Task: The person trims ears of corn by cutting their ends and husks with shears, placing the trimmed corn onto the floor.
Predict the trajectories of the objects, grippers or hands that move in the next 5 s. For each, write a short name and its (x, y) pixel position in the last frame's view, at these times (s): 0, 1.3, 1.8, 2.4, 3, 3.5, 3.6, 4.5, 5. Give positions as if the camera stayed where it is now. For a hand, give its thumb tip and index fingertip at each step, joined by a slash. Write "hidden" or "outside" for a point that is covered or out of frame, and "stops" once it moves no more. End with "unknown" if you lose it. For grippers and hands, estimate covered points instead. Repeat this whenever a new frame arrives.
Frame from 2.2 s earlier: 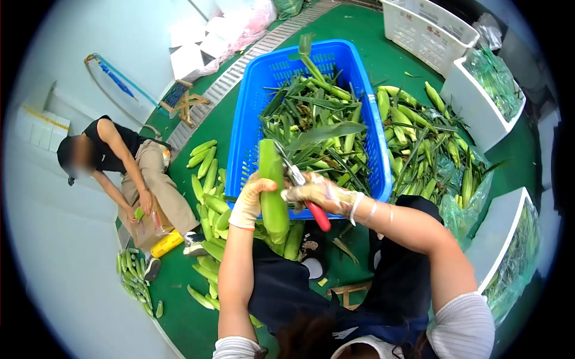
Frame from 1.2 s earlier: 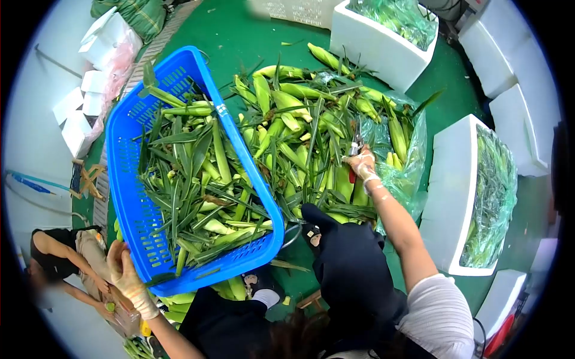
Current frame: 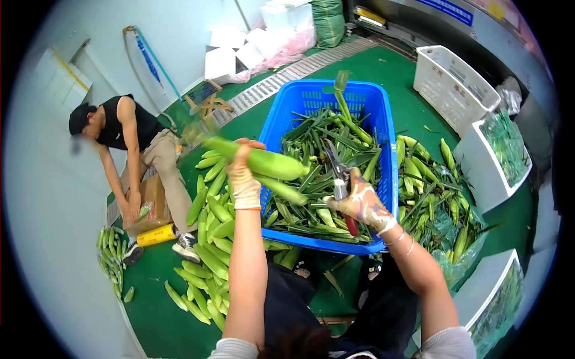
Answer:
red-handled pruning shears: (340, 184) (339, 186) (336, 184) (362, 177) (386, 179) (430, 253) (421, 258) (385, 163) (322, 206)
green ear of corn: (256, 161) (301, 198) (318, 196) (330, 191) (342, 205) (182, 213) (178, 205) hidden hidden
green ear of corn: hidden hidden hidden hidden hidden hidden hidden (340, 172) (279, 174)
left hand: (250, 147)/(251, 144) (313, 202)/(314, 194) (332, 209)/(327, 178) (336, 179)/(332, 181) (304, 183)/(311, 182) (170, 196)/(173, 199) (180, 191)/(183, 196) (326, 149)/(326, 144) (244, 165)/(253, 165)
right hand: (328, 202)/(344, 184) (330, 202)/(335, 198) (330, 195)/(333, 187) (347, 183)/(353, 175) (366, 189)/(366, 179) (425, 250)/(431, 252) (418, 255)/(423, 257) (368, 185)/(381, 159) (311, 220)/(326, 197)

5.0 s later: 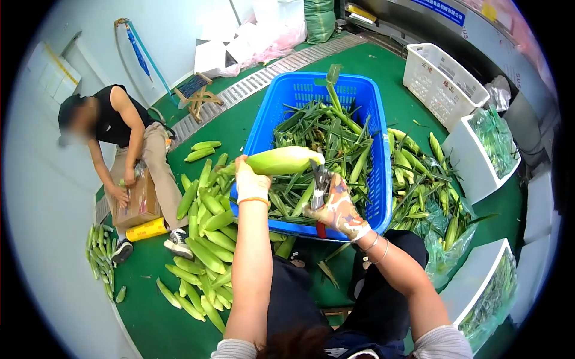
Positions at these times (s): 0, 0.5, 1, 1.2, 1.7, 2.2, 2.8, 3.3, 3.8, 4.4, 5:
red-handled pruning shears: (320, 190) (323, 205) (329, 192) (344, 166) (325, 210) (442, 195) (420, 234) (395, 169) (314, 183) (320, 185) (323, 190)
green ear of corn: (274, 162) (266, 176) (286, 203) (284, 206) (279, 213) (203, 198) hidden hidden hidden hidden hidden
green ear of corn: hidden hidden hidden hidden hidden hidden (417, 222) (360, 164) (261, 159) (281, 173) (291, 179)
left hand: (239, 153)/(248, 153) (273, 153)/(269, 152) (309, 194)/(312, 184) (306, 193)/(305, 192) (298, 212)/(297, 207) (203, 198)/(194, 194) (278, 160)/(277, 153) (346, 133)/(350, 128) (224, 158)/(235, 153) (261, 165)/(272, 159) (281, 143)/(282, 152)
right hand: (309, 205)/(324, 181) (317, 225)/(329, 205) (323, 212)/(331, 189) (332, 186)/(336, 189) (326, 230)/(330, 209) (432, 198)/(437, 198) (415, 229)/(416, 232) (389, 193)/(385, 172) (316, 189)/(324, 170) (309, 192)/(316, 182) (311, 203)/(321, 188)

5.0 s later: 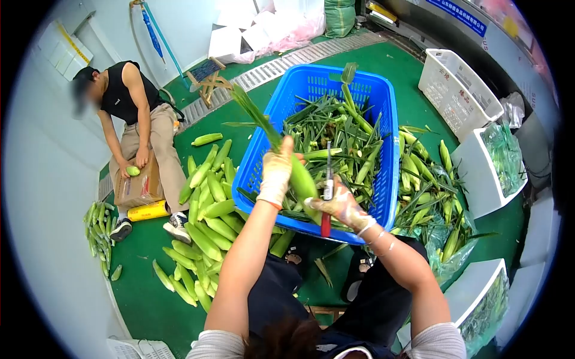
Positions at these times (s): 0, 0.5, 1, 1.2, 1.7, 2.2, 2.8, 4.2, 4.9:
red-handled pruning shears: (328, 189) (334, 193) (383, 172) (458, 189) (413, 221) (487, 215) (399, 110) (322, 174) (345, 180)
green ear of corn: (296, 175) (292, 163) (237, 177) (208, 181) hidden hidden hidden hidden hidden
green ear of corn: hidden hidden hidden hidden hidden (454, 247) (343, 160) (282, 148) (285, 167)
left hand: (289, 137)/(290, 146) (299, 178)/(287, 156) (251, 186)/(243, 164) (217, 192)/(210, 178) (218, 175)/(211, 168) (304, 184)/(304, 178) (342, 182)/(325, 146) (238, 148)/(249, 155) (252, 139)/(259, 144)
right hand: (314, 201)/(326, 187) (324, 210)/(338, 191) (372, 179)/(375, 183) (444, 190)/(447, 190) (413, 215)/(418, 219) (480, 219)/(490, 209) (382, 153)/(379, 125) (306, 179)/(321, 174) (322, 191)/(335, 173)

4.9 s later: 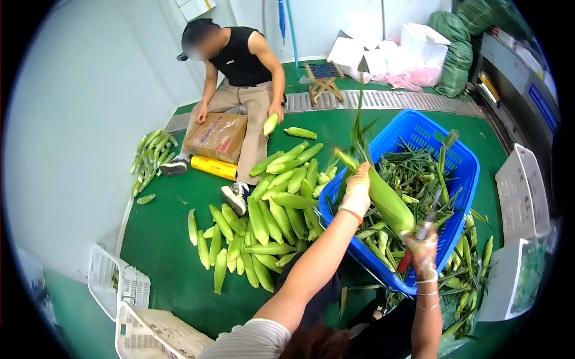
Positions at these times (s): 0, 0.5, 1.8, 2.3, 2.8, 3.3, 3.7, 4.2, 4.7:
red-handled pruning shears: (423, 232) (474, 233) (408, 243) (406, 244) (415, 239) (434, 241) (463, 262) (458, 322) (425, 343)
green ear of corn: (383, 197) (319, 162) (378, 212) (360, 217) (367, 232) (281, 194) (270, 201) (281, 169) (281, 169)
left hand: (367, 159)/(368, 166) (299, 148)/(308, 159) (378, 228)/(383, 204) (370, 233)/(376, 209) (366, 236)/(382, 240) (288, 197)/(286, 180) (261, 187)/(264, 189) (291, 203)/(292, 205) (407, 246)/(417, 237)
right hand: (403, 232)/(418, 222) (456, 216)/(462, 217) (395, 252)/(402, 243) (394, 255)/(398, 249) (405, 252)/(403, 237) (421, 245)/(424, 243) (466, 258)/(457, 258) (469, 306)/(461, 311) (437, 329)/(431, 330)

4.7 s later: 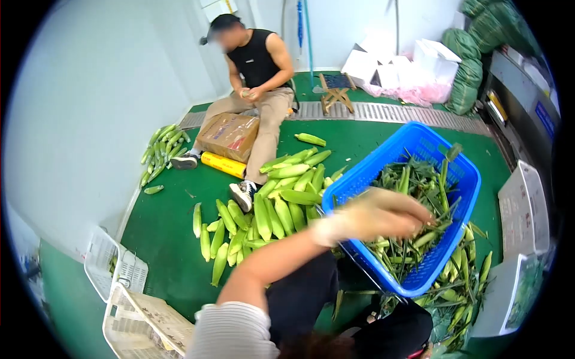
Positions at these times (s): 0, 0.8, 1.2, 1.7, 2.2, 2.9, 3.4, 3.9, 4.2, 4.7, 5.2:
red-handled pruning shears: (417, 353) (436, 302) (439, 303) (453, 337) (429, 193) (395, 235) (393, 231) (406, 245) (416, 233) (452, 226) (403, 239)
green ear of corn with long leaves: hidden hidden hidden (468, 303) (377, 180) (372, 175) (369, 176) (367, 176) (391, 198) (379, 182) (392, 213)
left hand: (400, 225)/(410, 221) (417, 231)/(413, 230) (413, 231)/(412, 233) (425, 254)/(422, 257) (352, 151)/(358, 155) (342, 150)/(348, 152) (335, 149)/(344, 151) (337, 148)/(347, 152) (379, 157)/(380, 170) (347, 149)/(357, 161) (401, 168)/(401, 177)
right hand: (430, 339)/(423, 340) (443, 294)/(442, 299) (446, 299)/(444, 297) (464, 319)/(470, 306) (418, 208)/(422, 199) (384, 236)/(390, 234) (381, 231)/(394, 232) (394, 251)/(402, 246) (405, 234)/(421, 222) (438, 217)/(441, 217) (387, 241)/(395, 232)

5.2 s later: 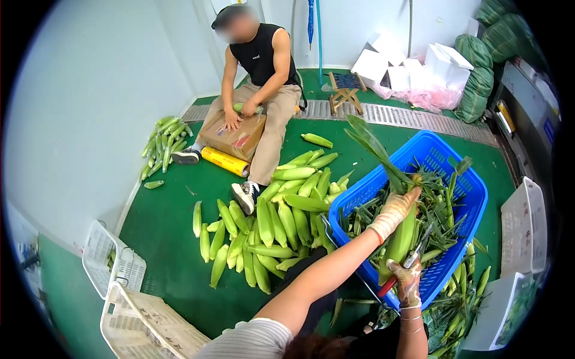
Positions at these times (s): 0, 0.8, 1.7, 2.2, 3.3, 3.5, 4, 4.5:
red-handled pruning shears: (409, 260) (418, 265) (432, 264) (441, 257) (453, 272) (455, 277) (476, 332) (417, 271)
green ear of corn with long leaves: (401, 233) (394, 230) (381, 230) (383, 235) hidden hidden hidden hidden
pale green ear of corn: hidden hidden hidden hidden (444, 283) (445, 282) (481, 285) (394, 191)
left hand: (414, 187)/(412, 195) (397, 241)/(394, 215) (388, 241)/(390, 223) (381, 239)/(394, 238) (392, 203)/(387, 198) (395, 206)/(391, 204) (439, 240)/(436, 238) (364, 164)/(372, 170)
right hand: (392, 262)/(402, 253) (406, 272)/(417, 260) (417, 270)/(420, 274) (427, 262)/(421, 267) (453, 279)/(457, 279) (455, 283)/(458, 284) (467, 326)/(470, 325) (403, 278)/(425, 269)

